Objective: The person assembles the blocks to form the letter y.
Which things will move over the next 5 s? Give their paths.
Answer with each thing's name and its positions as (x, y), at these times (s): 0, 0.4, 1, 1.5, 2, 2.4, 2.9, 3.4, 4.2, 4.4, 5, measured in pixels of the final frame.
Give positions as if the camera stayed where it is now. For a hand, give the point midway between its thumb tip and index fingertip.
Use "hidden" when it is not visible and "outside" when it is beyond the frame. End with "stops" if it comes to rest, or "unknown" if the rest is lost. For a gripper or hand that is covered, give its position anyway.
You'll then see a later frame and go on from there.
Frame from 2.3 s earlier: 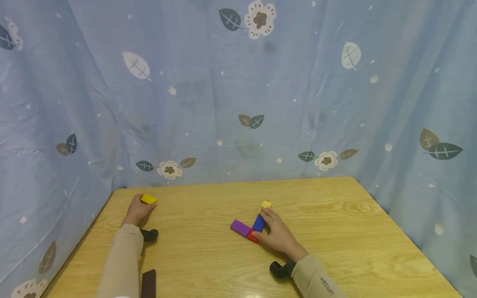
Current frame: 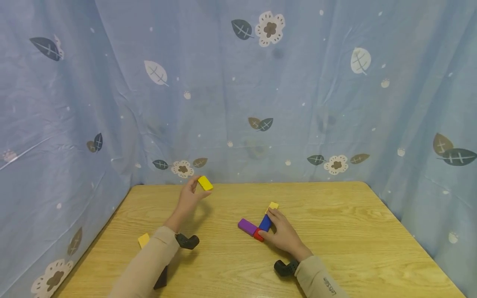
bright yellow block: (205, 183) (214, 189) (227, 199) (234, 208) (233, 211) stops
left hand: (206, 183) (215, 189) (228, 200) (235, 208) (234, 212) (234, 214) (235, 215) (233, 214) (229, 211) (225, 211) (193, 226)

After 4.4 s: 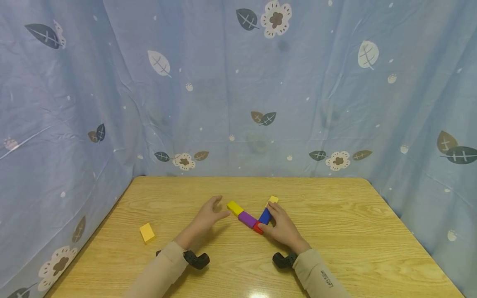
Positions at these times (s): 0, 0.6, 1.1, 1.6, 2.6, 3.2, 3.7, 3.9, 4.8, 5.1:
dark brown block: (157, 253) (157, 253) (157, 253) (157, 253) (159, 259) (159, 259) (158, 255) (158, 253) (168, 250) (186, 251)
left hand: (226, 204) (195, 218) (170, 240) (162, 253) (163, 257) (165, 259) (163, 255) (162, 254) (169, 249) (188, 251)

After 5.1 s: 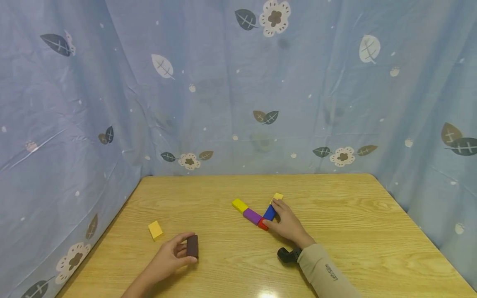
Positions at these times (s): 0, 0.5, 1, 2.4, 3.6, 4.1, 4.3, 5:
dark brown block: (192, 247) (225, 243) (245, 239) (258, 236) stops
left hand: (195, 248) (228, 242) (250, 237) (260, 237) (218, 228) (151, 225) (147, 226) (153, 227)

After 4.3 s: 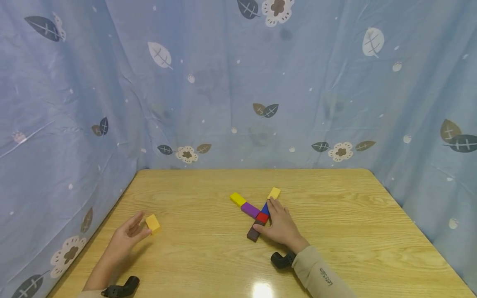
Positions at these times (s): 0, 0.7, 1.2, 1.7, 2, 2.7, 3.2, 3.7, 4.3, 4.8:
orange-yellow block: (153, 223) (152, 222) (152, 222) (152, 222) (149, 221) (153, 219) (170, 216) (189, 213) (202, 217) (213, 220)
left hand: (145, 221) (150, 221) (153, 222) (152, 223) (149, 222) (150, 219) (169, 217) (187, 213) (201, 217) (214, 219)

